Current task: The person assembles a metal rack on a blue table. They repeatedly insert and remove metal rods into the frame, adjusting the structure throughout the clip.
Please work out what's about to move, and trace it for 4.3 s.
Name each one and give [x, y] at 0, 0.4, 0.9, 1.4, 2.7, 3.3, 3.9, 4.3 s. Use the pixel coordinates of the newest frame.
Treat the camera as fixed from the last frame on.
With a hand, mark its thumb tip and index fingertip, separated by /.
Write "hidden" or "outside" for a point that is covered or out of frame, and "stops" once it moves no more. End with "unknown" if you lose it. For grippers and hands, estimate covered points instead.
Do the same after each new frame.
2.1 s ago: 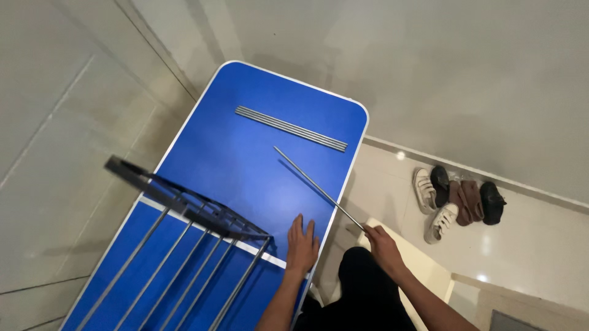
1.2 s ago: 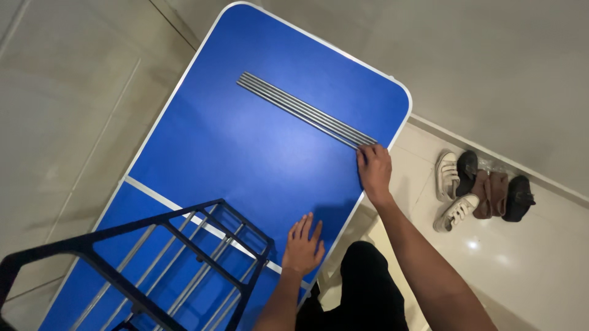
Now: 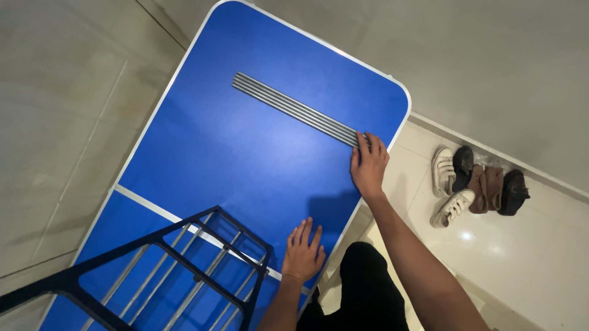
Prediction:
silver metal rod: [295, 117] [295, 118] [297, 126] [296, 130] [310, 127] stops
right hand: [355, 149]/[358, 133] [354, 150]/[362, 134] [364, 160]/[389, 143] [360, 163]/[365, 159] [356, 154]/[382, 138] [357, 154]/[382, 136] [365, 162]/[389, 143] [368, 249]/[378, 228]

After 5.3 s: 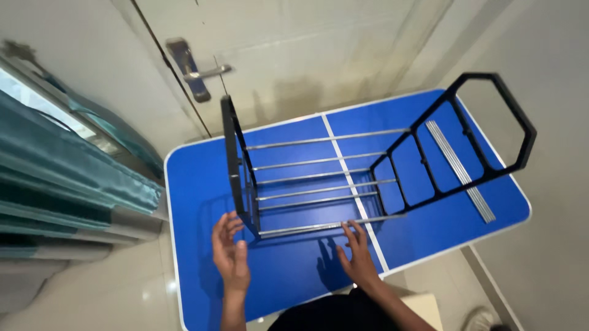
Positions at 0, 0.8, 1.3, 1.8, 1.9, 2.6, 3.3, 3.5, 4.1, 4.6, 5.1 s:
black-framed metal shoe rack: [327, 179] [331, 181] [326, 191] [311, 190] [308, 187] [346, 182] [295, 193] [289, 201] [289, 199] [329, 202] [353, 196]
left hand: [244, 240]/[229, 220] [261, 233]/[253, 219] [254, 251]/[251, 246] [259, 271]/[253, 265] [269, 275]/[257, 262] [287, 224]/[280, 207] [323, 281]/[318, 273] [339, 283]/[338, 273] [348, 268]/[354, 258] [269, 229]/[259, 218] [291, 242]/[281, 221]
right hand: [338, 247]/[342, 223] [353, 240]/[355, 222] [363, 236]/[368, 216] [308, 268]/[309, 243] [288, 293]/[286, 262] [363, 272]/[365, 255] [392, 234]/[397, 217] [387, 232]/[408, 213] [358, 263]/[364, 253] [429, 234]/[435, 223] [423, 231]/[440, 225]

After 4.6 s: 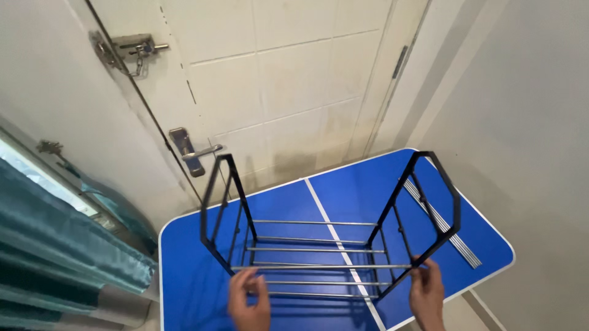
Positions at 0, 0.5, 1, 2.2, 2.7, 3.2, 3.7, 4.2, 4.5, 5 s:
black-framed metal shoe rack: [318, 248] [340, 240] [342, 241] [313, 236] [312, 231] [310, 228] [299, 228] [304, 227] stops
silver metal rod: [321, 267] [321, 267] [373, 256] [330, 257] [317, 257] [311, 267] [314, 266] [323, 267] [343, 252] [394, 288]
left hand: [262, 276]/[251, 266] [284, 290]/[273, 269] [295, 311]/[283, 288] [268, 278]/[247, 280] [387, 245]/[393, 229] [380, 245]/[390, 230] [381, 240]/[387, 232] [371, 243]/[376, 233] [369, 237]/[373, 224] [399, 269]/[392, 251]
right hand: [413, 268]/[416, 257] [406, 265]/[421, 257] [295, 309]/[296, 297] [411, 237]/[413, 225] [403, 235]/[401, 232] [396, 236]/[392, 229] [395, 241]/[390, 228] [401, 242]/[395, 226] [400, 233]/[399, 220] [409, 318]/[401, 301]

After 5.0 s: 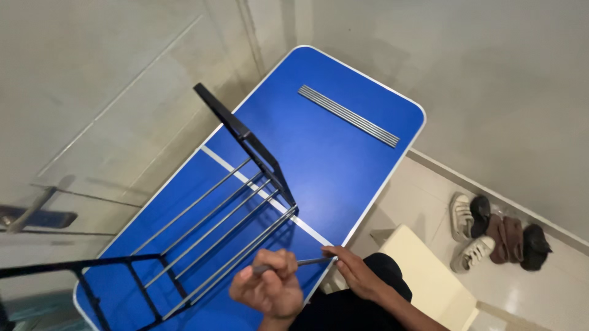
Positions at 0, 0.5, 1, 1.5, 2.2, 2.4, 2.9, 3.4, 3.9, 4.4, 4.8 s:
silver metal rod: [296, 264] [347, 231] [353, 188] [338, 152] [335, 113] [337, 114] [337, 115] [335, 112] [348, 125] stops
left hand: [270, 276]/[248, 268] [336, 223]/[309, 203] [333, 247]/[335, 227] [334, 247]/[335, 227] [333, 246]/[335, 228] [333, 245]/[336, 228] [333, 246]/[336, 229] [333, 244]/[335, 229] [331, 246]/[333, 231] [276, 269]/[277, 264] outside
right hand: [335, 262]/[324, 248] [395, 265]/[388, 256] [393, 232]/[393, 224] [385, 188]/[384, 182] [381, 146]/[382, 143] [383, 144]/[385, 141] [384, 145]/[392, 138] [389, 144]/[398, 134] [365, 209]/[374, 197] [342, 234]/[342, 222] [285, 232]/[288, 220]

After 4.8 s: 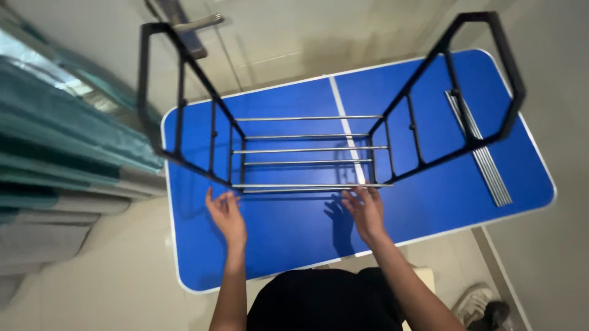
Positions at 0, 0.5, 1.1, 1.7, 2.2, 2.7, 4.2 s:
silver metal rod: [313, 186] [312, 193] [317, 193] [369, 222] [424, 239] [387, 203] [443, 140]
left hand: [231, 195]/[212, 189] [227, 185]/[226, 183] [231, 183]/[230, 181] [294, 202]/[287, 196] [384, 253]/[388, 249] [401, 219]/[398, 215] [399, 207]/[402, 193]
right hand: [360, 188]/[366, 181] [372, 196]/[367, 198] [377, 197]/[369, 203] [422, 222]/[416, 224] [447, 230]/[440, 230] [395, 263]/[389, 261] [488, 200]/[492, 201]

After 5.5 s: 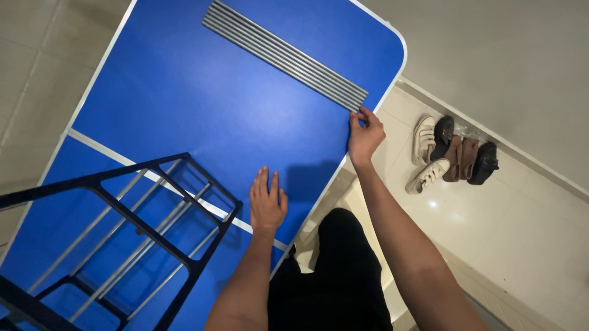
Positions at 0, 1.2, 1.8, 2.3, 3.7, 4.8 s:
black-framed metal shoe rack: [124, 248] [124, 248] [116, 261] [142, 272] [156, 270] [166, 260]
silver metal rod: [278, 68] [311, 62] stops
left hand: [280, 191]/[275, 173] [257, 255]/[258, 248] outside outside outside outside/[96, 327]
right hand: [353, 114]/[361, 108] [336, 221]/[340, 210] [154, 300]/[146, 286] [132, 309]/[143, 282] [176, 296]/[184, 281] [208, 321]/[209, 294]

